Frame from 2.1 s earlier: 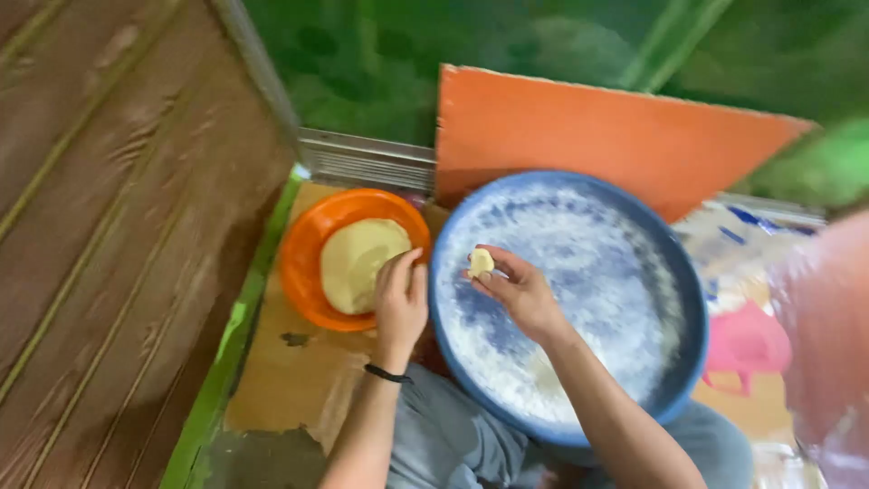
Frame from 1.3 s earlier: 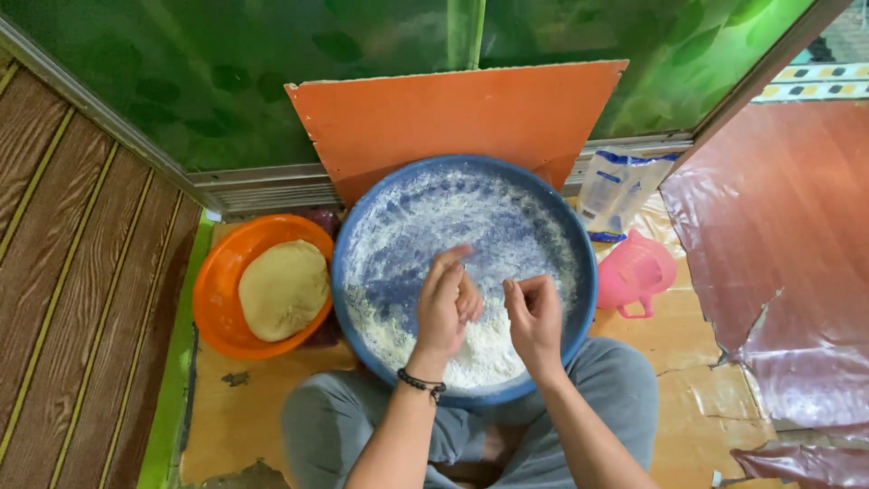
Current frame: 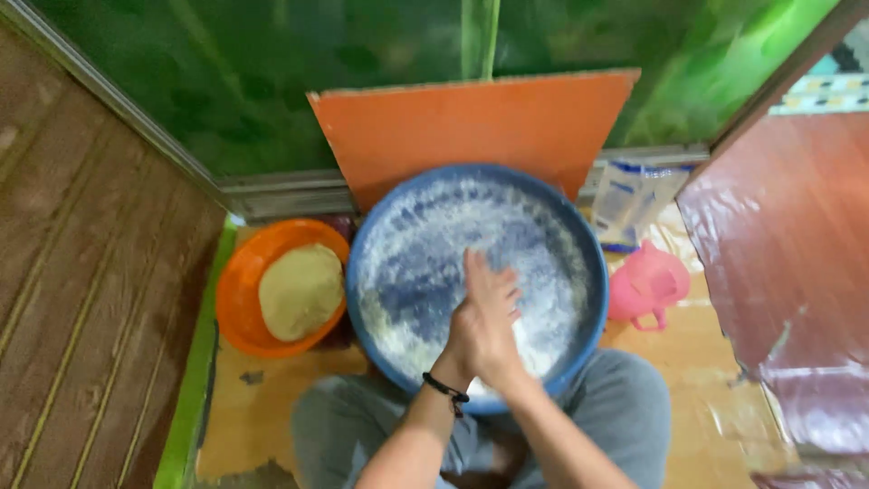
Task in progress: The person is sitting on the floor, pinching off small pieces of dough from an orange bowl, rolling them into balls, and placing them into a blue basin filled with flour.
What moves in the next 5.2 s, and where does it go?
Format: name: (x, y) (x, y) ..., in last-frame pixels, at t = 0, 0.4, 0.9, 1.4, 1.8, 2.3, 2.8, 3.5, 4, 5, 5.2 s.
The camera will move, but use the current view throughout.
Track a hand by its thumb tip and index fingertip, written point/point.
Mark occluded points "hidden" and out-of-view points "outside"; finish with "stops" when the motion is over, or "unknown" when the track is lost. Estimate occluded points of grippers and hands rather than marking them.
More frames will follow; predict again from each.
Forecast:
left hand: (474, 281)/(477, 256) (444, 274)/(479, 260) (492, 297)/(497, 273) (498, 309)/(494, 276) (485, 303)/(480, 282) (475, 304)/(478, 290) (477, 294)/(475, 286) (479, 296)/(475, 279) (471, 300)/(473, 288) (457, 310)/(457, 301) (480, 332)/(472, 294)
right hand: (484, 293)/(491, 249) (449, 285)/(458, 241) (525, 256)/(505, 231) (497, 295)/(494, 283) (491, 295)/(487, 282) (488, 300)/(488, 289) (489, 293)/(485, 281) (490, 297)/(485, 283) (487, 301)/(480, 288) (513, 287)/(506, 282) (500, 291)/(494, 268)

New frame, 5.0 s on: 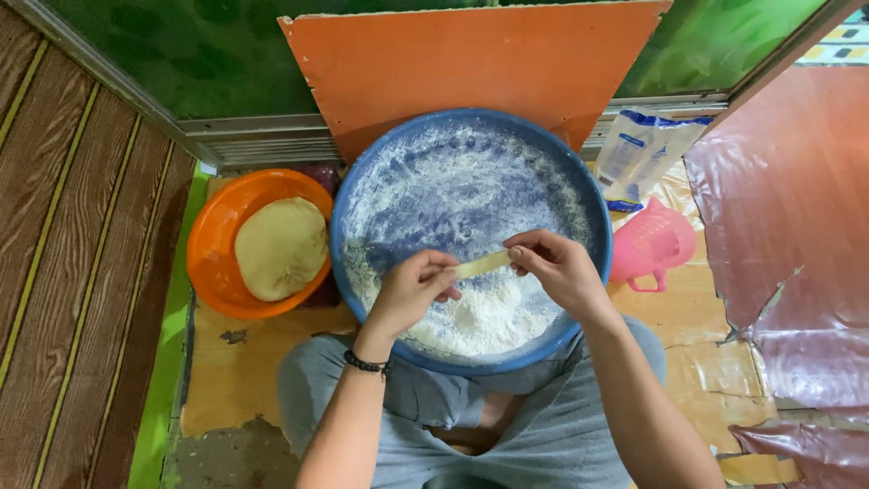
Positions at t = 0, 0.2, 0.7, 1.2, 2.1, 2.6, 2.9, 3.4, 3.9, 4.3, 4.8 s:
small piece of pale dough: (483, 264) (490, 260) (467, 254) (460, 263) (489, 276) (474, 258) (477, 270) (482, 273) (481, 268) (484, 269) (469, 270)
left hand: (457, 274)/(457, 263) (483, 297)/(473, 256) (472, 263)/(478, 255) (430, 249)/(460, 240) (491, 287)/(498, 264) (467, 265)/(473, 246) (473, 278)/(453, 240) (475, 275)/(481, 267) (484, 282)/(480, 282) (481, 294)/(481, 275) (464, 277)/(465, 261)
right hand: (517, 249)/(509, 243) (504, 253)/(498, 228) (508, 256)/(504, 239) (532, 302)/(512, 281) (503, 254)/(496, 241) (479, 288)/(467, 280) (487, 276)/(483, 255) (487, 261)/(483, 248) (480, 280)/(477, 255) (490, 253)/(488, 239) (479, 273)/(473, 244)

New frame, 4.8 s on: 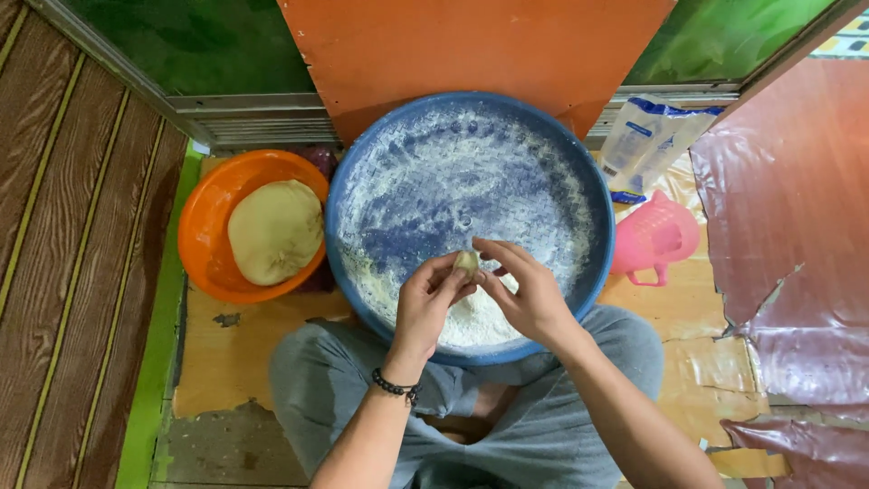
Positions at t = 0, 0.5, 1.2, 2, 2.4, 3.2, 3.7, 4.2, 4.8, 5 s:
small piece of pale dough: (467, 264) (454, 259) (459, 254) (459, 254) (464, 261) (469, 259) (470, 259) (475, 235) (468, 257) (462, 257)
left hand: (462, 271)/(463, 254) (451, 265)/(454, 250) (433, 251)/(446, 236) (457, 257)/(455, 247) (443, 253)/(461, 248) (464, 268)/(462, 258) (441, 263)/(451, 244) (473, 276)/(466, 231) (475, 267)/(464, 254) (468, 263)/(460, 259)
right hand: (478, 268)/(473, 237) (464, 278)/(458, 262) (497, 281)/(481, 251) (473, 264)/(473, 251) (479, 260)/(475, 246) (478, 262)/(474, 247) (498, 251)/(486, 238) (474, 255)/(481, 226) (474, 265)/(475, 250) (479, 263)/(476, 249)

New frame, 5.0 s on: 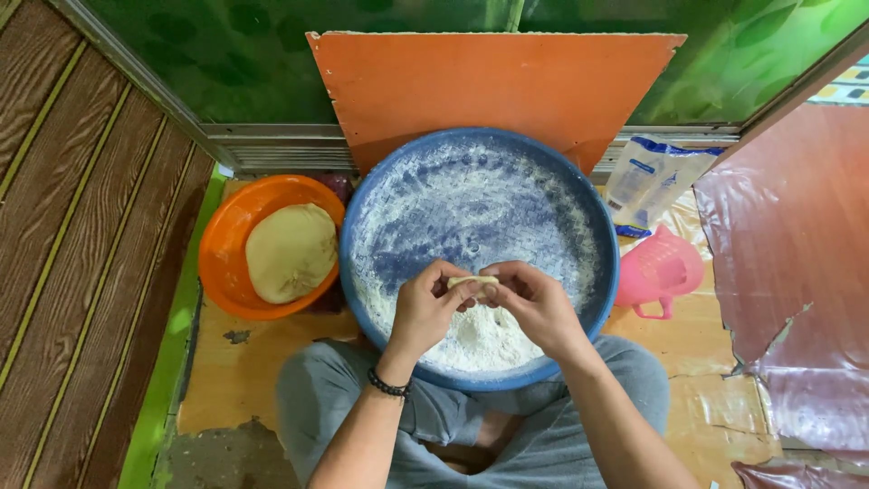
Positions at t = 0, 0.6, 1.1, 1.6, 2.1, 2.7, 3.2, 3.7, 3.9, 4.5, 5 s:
small piece of pale dough: (471, 280) (477, 271) (469, 268) (486, 277) (508, 297) (506, 329) (554, 277) (535, 243) (521, 243) (476, 246) (523, 258)
left hand: (477, 286)/(469, 282) (456, 277)/(455, 265) (471, 277)/(469, 257) (478, 284)/(481, 268) (496, 302)/(493, 284) (516, 343)/(512, 321) (529, 292)/(533, 270) (509, 257)/(522, 260) (503, 268)/(497, 239) (476, 255)/(475, 240) (315, 304)/(310, 297)
right hand: (487, 287)/(485, 273) (501, 269)/(501, 254) (498, 284)/(501, 250) (498, 283)/(497, 269) (516, 310)/(509, 282) (528, 323)/(515, 304) (558, 287)/(544, 263) (560, 236)/(541, 221) (551, 229)/(533, 216) (495, 257)/(492, 230) (531, 255)/(525, 249)

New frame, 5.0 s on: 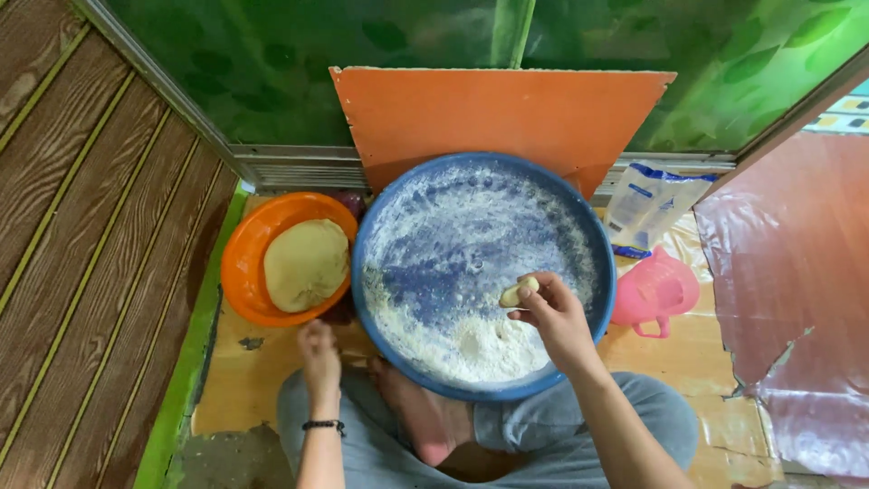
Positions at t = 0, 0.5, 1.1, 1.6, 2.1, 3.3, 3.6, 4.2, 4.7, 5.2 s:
small piece of pale dough: (519, 291) (508, 305) (505, 294) (542, 274) (475, 284) (485, 291) (471, 306) (474, 312) (482, 305) (460, 292)
blue basin with flour: (483, 276) (483, 276) (482, 281) (473, 282) (465, 276) stops
left hand: (324, 330)/(320, 323) (354, 393)/(378, 406) (370, 334)/(349, 318) (369, 325)/(363, 308) (468, 301)/(468, 287) (484, 311)/(489, 298) (460, 297)/(479, 290) (480, 320)/(482, 313) (478, 319)/(483, 309) (461, 299)/(465, 285)
right hand: (526, 289)/(521, 282) (510, 309)/(503, 290) (504, 295)/(497, 279) (544, 274)/(536, 265) (470, 288)/(473, 272) (486, 277)/(488, 267) (463, 319)/(462, 286) (483, 312)/(484, 305) (494, 294)/(492, 283) (474, 314)/(467, 303)

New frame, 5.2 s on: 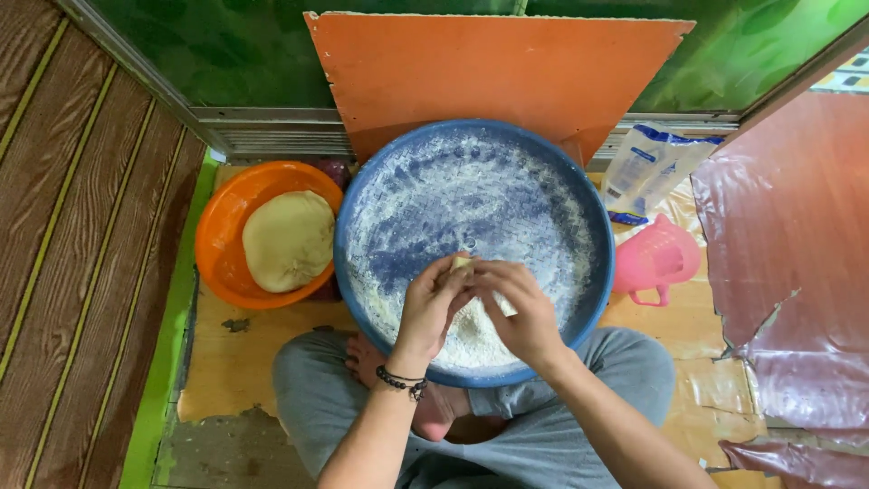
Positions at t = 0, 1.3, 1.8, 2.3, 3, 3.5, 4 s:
left hand: (461, 271)/(464, 255) (472, 279)/(475, 258) (444, 263)/(449, 254) (451, 262)/(462, 249) (473, 279)/(468, 267) (476, 282)/(472, 276) (460, 279)/(458, 269)
right hand: (478, 287)/(471, 276) (484, 272)/(478, 253) (512, 300)/(504, 277) (491, 286)/(482, 253) (478, 274)/(478, 262) (487, 272)/(485, 265) (496, 268)/(494, 256)

